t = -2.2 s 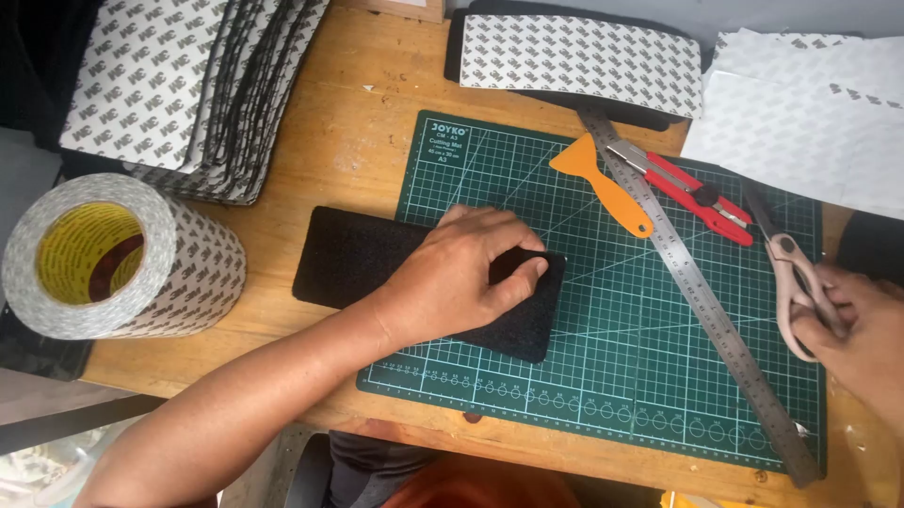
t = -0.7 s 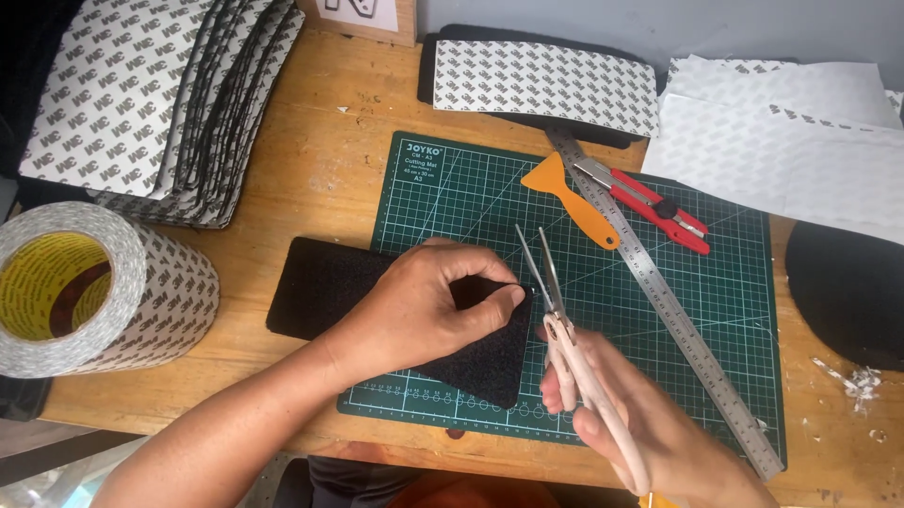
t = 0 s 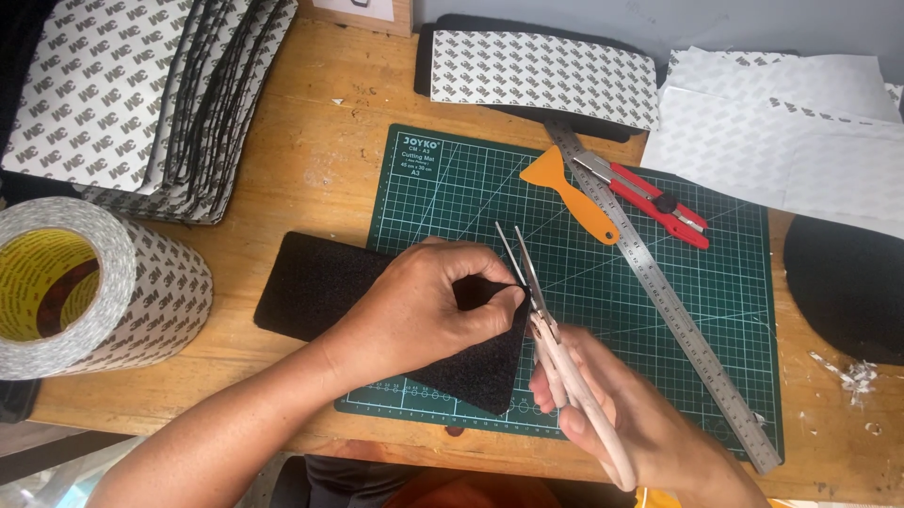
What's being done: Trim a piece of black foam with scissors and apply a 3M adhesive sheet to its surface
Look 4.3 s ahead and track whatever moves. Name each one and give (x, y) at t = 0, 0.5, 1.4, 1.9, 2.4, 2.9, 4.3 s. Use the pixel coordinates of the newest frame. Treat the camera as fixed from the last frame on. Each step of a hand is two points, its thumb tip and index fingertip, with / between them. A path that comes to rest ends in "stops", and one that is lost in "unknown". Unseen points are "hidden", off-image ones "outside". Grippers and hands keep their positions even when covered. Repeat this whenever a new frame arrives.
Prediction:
pink-handled scissors: (552, 343) (550, 342) (547, 344) (549, 349) (550, 352) (556, 361) (601, 302)
black foam rectangle: (391, 319) (389, 321) (386, 323) (388, 323) (388, 325) (388, 329) (407, 304)
left hand: (518, 299)/(515, 304) (516, 304)/(513, 306) (512, 304)/(515, 316) (513, 311)/(515, 320) (513, 313)/(518, 323) (516, 319)/(518, 321) (512, 312)/(510, 270)
right hand: (559, 415)/(528, 345) (554, 414)/(529, 344) (551, 414)/(529, 359) (547, 418)/(529, 351) (550, 417)/(530, 362) (558, 427)/(537, 357) (547, 363)/(561, 300)

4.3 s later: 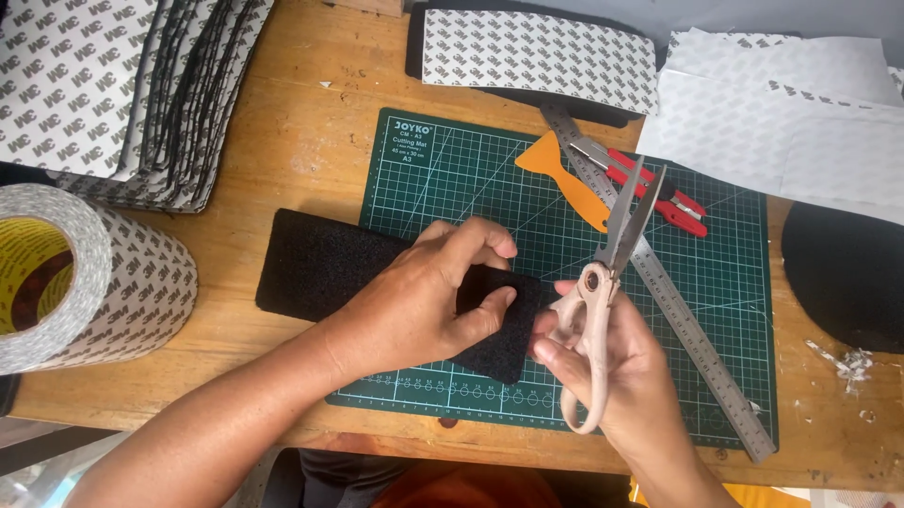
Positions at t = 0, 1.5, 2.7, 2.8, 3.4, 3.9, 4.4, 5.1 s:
pink-handled scissors: (597, 291) (602, 275) (589, 291) (625, 278) (688, 260) (688, 271) (677, 270) (628, 256)
black foam rectangle: (398, 294) (399, 301) (399, 301) (399, 301) (399, 301) (402, 301) (414, 338) (464, 376)
left hand: (507, 301)/(505, 259) (497, 249)/(505, 224) (496, 253)/(498, 260) (490, 244)/(488, 260) outside (497, 374)/(526, 273) (519, 282)/(506, 267) (553, 295)/(549, 244)
right hand: (542, 353)/(556, 289) (568, 325)/(625, 253) (591, 317)/(628, 266) (616, 307)/(669, 253) (645, 290)/(726, 240) (643, 293)/(721, 249) (611, 329)/(642, 269) (568, 317)/(597, 258)

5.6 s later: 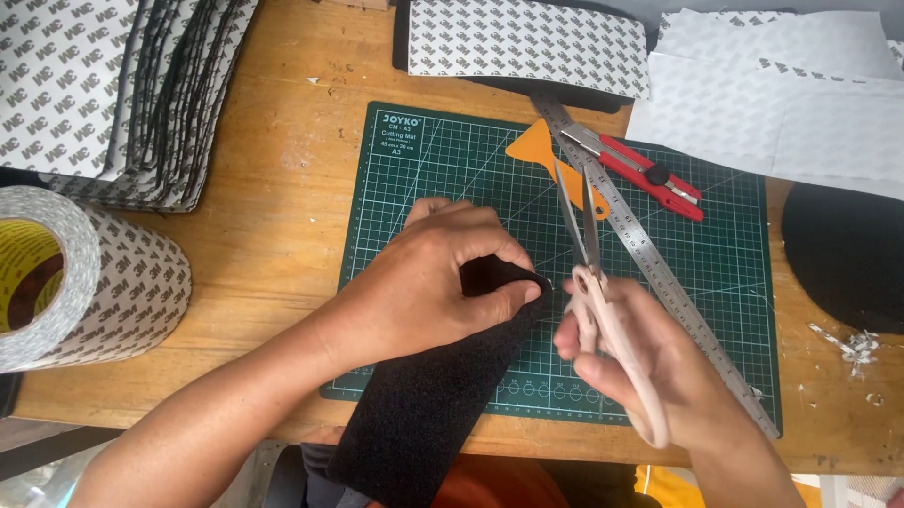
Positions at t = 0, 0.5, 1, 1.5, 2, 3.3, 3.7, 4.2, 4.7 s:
pink-handled scissors: (595, 294) (584, 338) (582, 337) (582, 336) (581, 329) (587, 316) (562, 314) (556, 311) (554, 311)
left hand: (533, 297)/(529, 282) (531, 299)/(528, 283) (525, 298)/(496, 263) (524, 298)/(492, 263) (521, 294)/(484, 258) (508, 283)/(523, 266) (508, 279)/(517, 273) (508, 275)/(514, 271) (506, 271)/(511, 270)
right hand: (578, 364)/(567, 291) (581, 407)/(560, 338) (578, 403)/(563, 343) (575, 394)/(558, 334) (575, 385)/(563, 326) (575, 377)/(566, 310) (544, 379)/(558, 299) (537, 372)/(556, 301) (538, 369)/(547, 302)

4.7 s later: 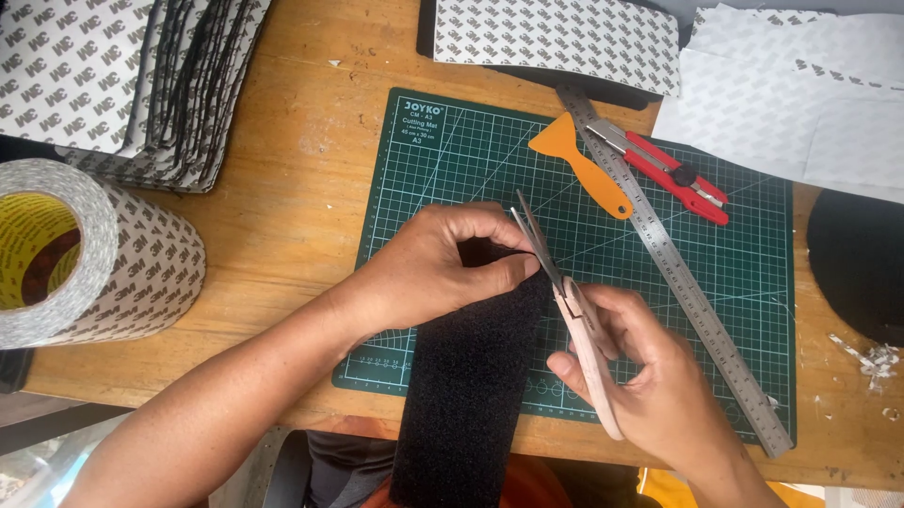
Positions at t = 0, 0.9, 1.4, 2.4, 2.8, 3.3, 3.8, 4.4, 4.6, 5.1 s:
pink-handled scissors: (575, 308) (573, 307) (570, 304) (720, 268) (747, 275) (737, 268) (737, 267) (682, 271) (561, 278) (548, 277)
black foam rectangle: (470, 373) (470, 376) (472, 374) (469, 360) stops
left hand: (532, 265)/(537, 264) (532, 263)/(538, 264) (529, 257)/(534, 263) (512, 239)/(510, 231) (510, 229)/(506, 230) (510, 232)/(513, 227) (490, 205)/(470, 226) (547, 253)/(556, 226) (548, 273)/(565, 226) (541, 267)/(549, 240)
right hand: (556, 366)/(568, 298) (563, 371)/(558, 307) (563, 369)/(554, 315) (690, 323)/(734, 260) (734, 351)/(779, 261) (724, 282)/(765, 226) (718, 279)/(744, 245) (653, 280)/(686, 252) (564, 295)/(566, 255) (557, 303)/(547, 251)

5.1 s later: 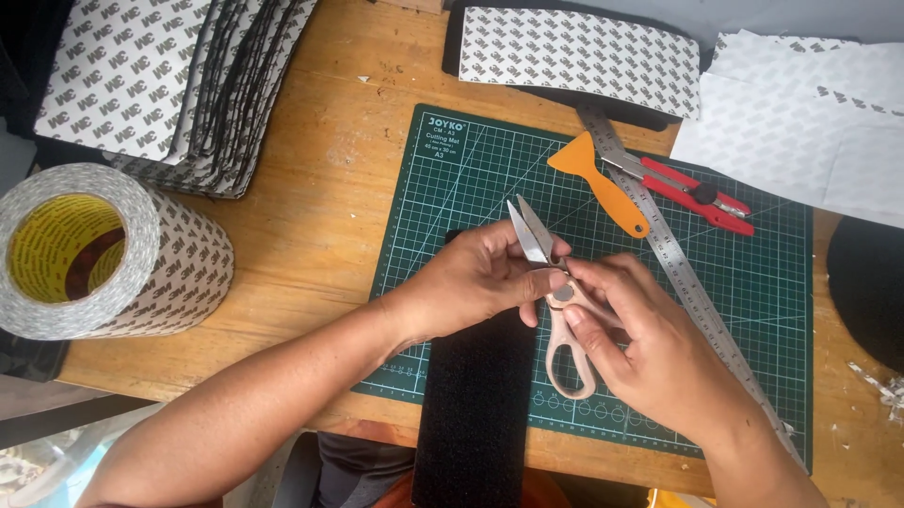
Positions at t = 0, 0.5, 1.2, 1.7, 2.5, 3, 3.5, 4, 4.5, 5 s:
pink-handled scissors: (564, 294) (563, 293) (556, 302) (561, 301) (557, 300) (567, 300) (629, 276) (702, 293) stops
left hand: (557, 284)/(565, 257) (557, 280)/(566, 255) (559, 270)/(539, 265) (543, 260)/(543, 262) (533, 244)/(529, 250) (476, 162)/(473, 213) (449, 155)/(449, 156) (468, 286)/(470, 246) (480, 293)/(472, 239) (473, 290)/(476, 211)
right hand: (572, 320)/(564, 268) (575, 323)/(565, 265) (564, 334)/(561, 272) (574, 328)/(569, 275) (563, 342)/(566, 279) (571, 333)/(572, 277) (626, 312)/(634, 253) (703, 305)/(708, 278) (577, 298)/(578, 286) (498, 269)/(496, 262)

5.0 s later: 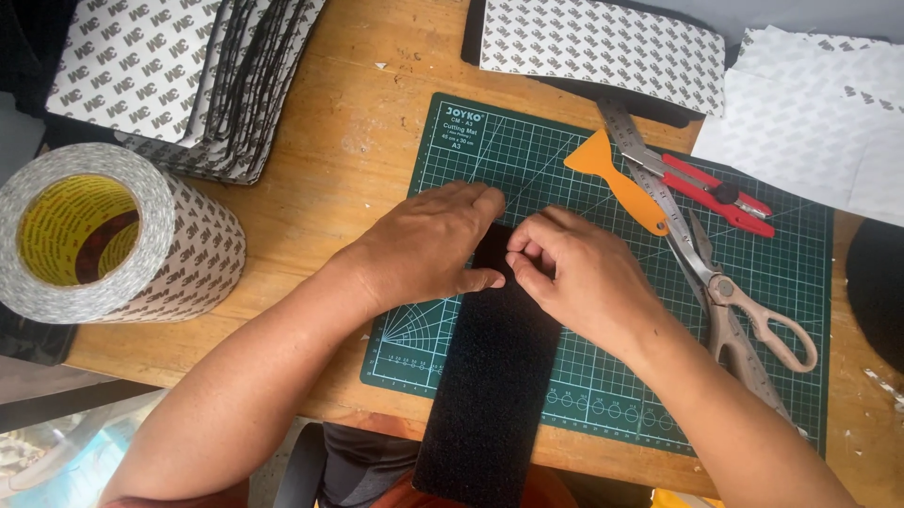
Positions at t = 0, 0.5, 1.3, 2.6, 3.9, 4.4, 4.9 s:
black foam rectangle: (496, 364) (492, 363) (503, 366) (556, 316) (569, 249) (561, 345) (561, 366)
left hand: (490, 283)/(495, 203) (494, 281)/(500, 203) (534, 245)/(498, 204) (532, 205)/(529, 157) (536, 209)/(501, 228) (555, 236)/(556, 223) (587, 269)/(587, 238)
right hand: (517, 262)/(515, 256) (544, 248)/(548, 247) (586, 328)/(601, 275) (615, 264)/(603, 226) (642, 251)/(652, 221) (611, 277)/(595, 258) (585, 288)/(575, 259)

